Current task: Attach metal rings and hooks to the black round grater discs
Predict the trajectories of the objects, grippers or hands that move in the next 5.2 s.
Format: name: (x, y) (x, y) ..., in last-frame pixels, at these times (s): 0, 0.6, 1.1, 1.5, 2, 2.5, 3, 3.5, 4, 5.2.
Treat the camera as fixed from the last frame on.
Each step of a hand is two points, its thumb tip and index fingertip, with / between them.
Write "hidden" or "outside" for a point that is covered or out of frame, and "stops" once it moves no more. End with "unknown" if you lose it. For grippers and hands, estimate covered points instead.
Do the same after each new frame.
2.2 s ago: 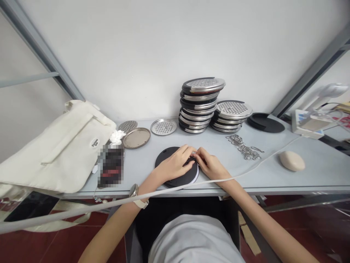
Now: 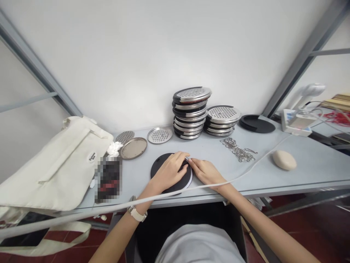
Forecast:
right hand: (190, 161)/(189, 167) (190, 160)/(190, 168) (191, 161)/(193, 172) (192, 162)/(193, 172) (191, 162)/(194, 167) (191, 162)/(194, 167) (192, 161)/(196, 169) (192, 162)/(193, 167) (191, 161)/(193, 166) (191, 161)/(184, 160)

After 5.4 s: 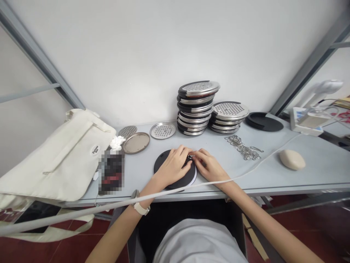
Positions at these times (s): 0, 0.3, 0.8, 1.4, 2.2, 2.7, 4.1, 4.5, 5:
right hand: (195, 158)/(187, 156) (194, 160)/(185, 155) (194, 161)/(186, 156) (194, 161)/(187, 155) (195, 159)/(195, 160) (195, 159)/(194, 160) (194, 160)/(187, 157) stops

